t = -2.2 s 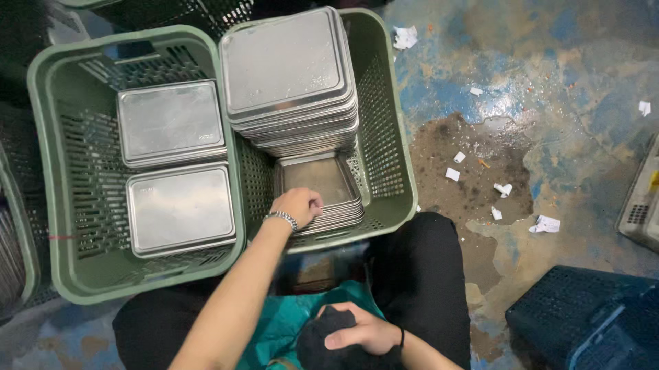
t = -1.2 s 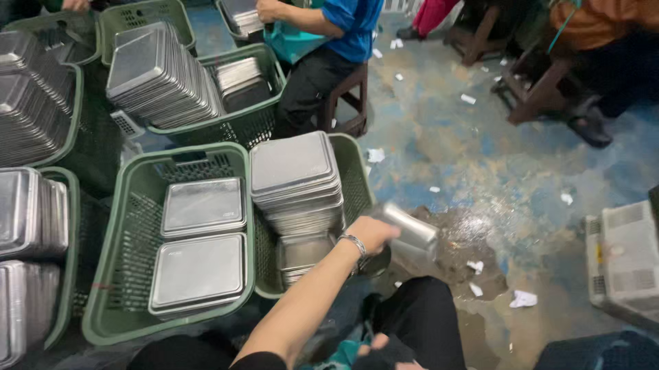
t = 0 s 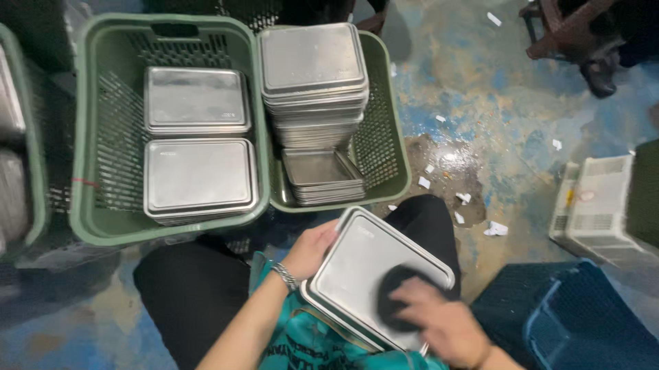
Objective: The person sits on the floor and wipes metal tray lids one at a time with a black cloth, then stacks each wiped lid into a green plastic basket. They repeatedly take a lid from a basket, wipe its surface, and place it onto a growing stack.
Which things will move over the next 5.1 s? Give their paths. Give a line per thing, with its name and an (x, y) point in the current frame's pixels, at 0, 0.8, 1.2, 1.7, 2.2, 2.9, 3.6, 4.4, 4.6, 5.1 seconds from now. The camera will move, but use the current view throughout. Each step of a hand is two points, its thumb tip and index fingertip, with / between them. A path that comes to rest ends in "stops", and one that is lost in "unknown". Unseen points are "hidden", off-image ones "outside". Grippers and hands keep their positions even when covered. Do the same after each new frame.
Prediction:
black cloth: (402, 296) (338, 304) (328, 236) (392, 337) (337, 257) (344, 309) (360, 248) (362, 227) (385, 227) (514, 280)
metal tray lid: (377, 280) (351, 280) (354, 288) (360, 291) (369, 290) (376, 279) (202, 174) stops
metal tray lid: (320, 168) (320, 168) (320, 168) (320, 168) (320, 168) (320, 168) (320, 168) (326, 165) (341, 147) (417, 132)
left hand: (335, 232)/(345, 221) (294, 195)/(337, 205) (304, 199)/(343, 209) (317, 209)/(346, 210) (310, 202)/(352, 211) (337, 234)/(343, 239) (275, 159)/(278, 154) (300, 178)/(308, 169) (311, 155)/(324, 150) (389, 140)/(385, 130)
right hand: (407, 331)/(383, 310) (370, 341)/(358, 319) (323, 269)/(320, 257) (409, 324)/(397, 315) (334, 309)/(330, 294) (333, 309)/(320, 304) (366, 232)/(365, 222) (369, 209)/(367, 202) (408, 214)/(396, 200) (524, 258)/(510, 234)

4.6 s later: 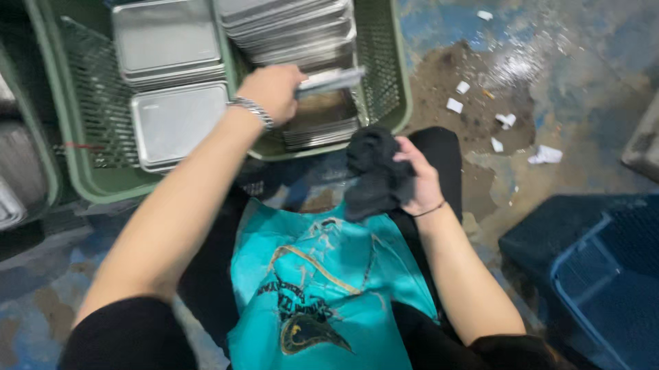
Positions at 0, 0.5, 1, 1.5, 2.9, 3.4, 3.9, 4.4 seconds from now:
black cloth: (375, 173) (507, 237) (428, 240) (369, 254) (367, 205) (372, 203) (385, 197) (396, 194)
metal tray lid: (321, 82) (414, 51) (339, 144) (377, 217) (349, 218) (348, 221) (367, 225) (385, 231)
left hand: (291, 95)/(306, 86) (383, 66)/(376, 53) (300, 176)/(300, 132) (330, 182)/(343, 174) unknown
right hand: (401, 157)/(389, 141) (524, 213)/(511, 184) (455, 229)/(443, 208) (373, 252)/(361, 214) (363, 183)/(376, 171) (364, 181)/(377, 173) (377, 172)/(388, 159) (383, 169)/(388, 169)

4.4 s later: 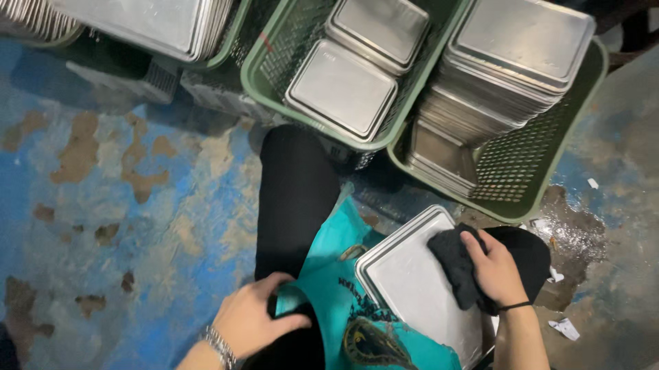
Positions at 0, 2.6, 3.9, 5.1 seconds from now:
black cloth: (457, 265) (431, 260) (431, 255) (380, 268)
metal tray lid: (424, 288) (403, 272) (425, 274) (444, 278)
right hand: (464, 238)/(462, 240) (440, 239)/(450, 236) (394, 239)/(399, 210) (383, 288)/(374, 256)

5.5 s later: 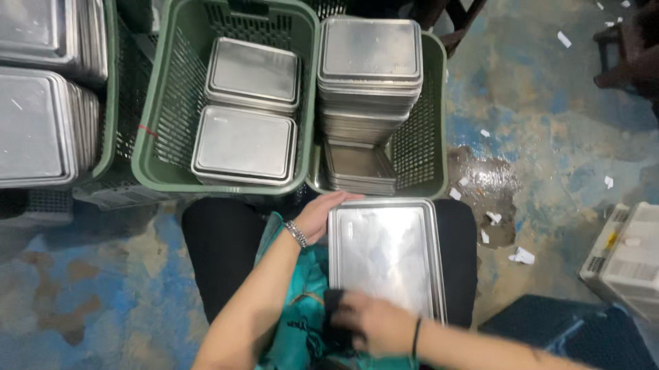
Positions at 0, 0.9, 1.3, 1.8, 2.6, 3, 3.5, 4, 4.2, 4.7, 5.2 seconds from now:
black cloth: (342, 321) (402, 239) (356, 342) (379, 336) (358, 261) (349, 265) (344, 258) (338, 256) (337, 256) (341, 257) (367, 256)
metal tray lid: (386, 269) (396, 276) (390, 275) (389, 284) (242, 150) (240, 144) stops
metal tray lid: (358, 162) (358, 162) (358, 162) (358, 162) (358, 162) (358, 162) (343, 166) (326, 162) (331, 155) (342, 142) (354, 148)
left hand: (346, 191)/(363, 196) (349, 190)/(378, 201) (339, 191)/(369, 201) (359, 226)/(372, 223) (242, 180)/(244, 167) (366, 188)/(359, 178) (385, 181)/(374, 184) (364, 169)/(358, 170) (372, 152)/(367, 148) (323, 145)/(330, 138) (331, 163)/(339, 153)
right hand: (352, 308)/(329, 289) (397, 246)/(406, 225) (366, 331)/(343, 324) (403, 344)/(378, 339) (354, 263)/(353, 249) (344, 264)/(341, 250) (336, 259)/(332, 241) (329, 259)/(330, 244) (332, 261)/(330, 247) (336, 256)/(334, 243) (376, 252)/(367, 238)

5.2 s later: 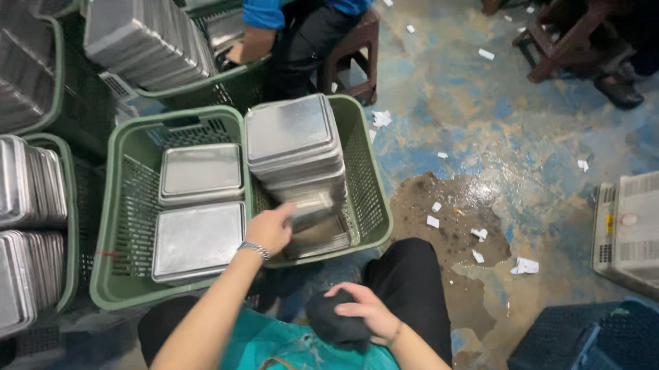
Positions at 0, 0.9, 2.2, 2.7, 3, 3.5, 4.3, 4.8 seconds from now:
black cloth: (336, 319) (311, 360) (385, 346) (389, 351) (395, 357) outside (487, 343) (324, 365)
metal tray lid: (307, 211) (362, 331) (345, 341) (354, 341) (350, 342) (343, 344) (351, 340) (346, 335)
white paper sticker: hidden (362, 296) (385, 299) (391, 300) (393, 309) (400, 320) (444, 302) (444, 302)
left hand: (287, 231)/(293, 219) (317, 282)/(332, 276) (329, 321)/(347, 279) (341, 330)/(352, 285) (333, 329)/(349, 286) (321, 324)/(339, 289) (303, 293)/(315, 278) (298, 293)/(316, 281)
right hand: (342, 312)/(333, 298) (339, 368)/(312, 342) (372, 326)/(385, 315) (383, 319)/(390, 313) (398, 320)/(406, 314) (404, 325)/(412, 331) (505, 325)/(498, 319) outside/(295, 360)

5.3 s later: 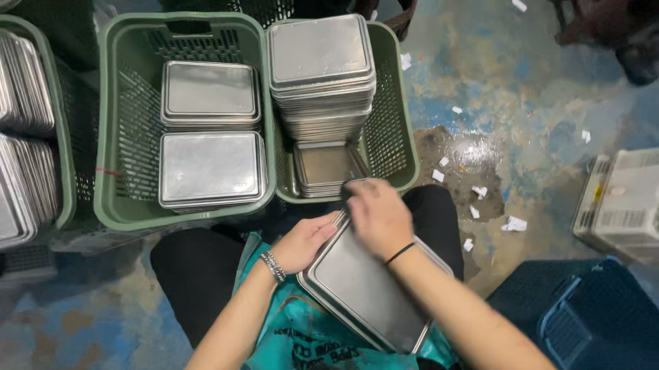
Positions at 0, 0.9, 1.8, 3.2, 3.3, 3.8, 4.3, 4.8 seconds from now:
black cloth: (355, 195) (330, 264) (390, 229) (343, 305) (343, 235) (400, 255) (320, 294) (338, 273)
metal tray lid: (376, 286) (383, 268) (370, 281) (372, 280) (375, 286) (369, 282) (241, 177) (214, 168)
left hand: (334, 228)/(345, 217) (348, 174)/(376, 188) (329, 196)/(354, 202) (326, 203)/(356, 206) (321, 202)/(351, 206) (322, 220)/(335, 212) (222, 229)/(214, 211) (238, 199)/(231, 190)
right hand: (354, 215)/(354, 198) (352, 280)/(332, 255) (399, 259)/(385, 241) (361, 308)/(350, 302) (340, 253)/(332, 242) (396, 257)/(390, 249) (331, 306)/(320, 296) (333, 274)/(329, 265)

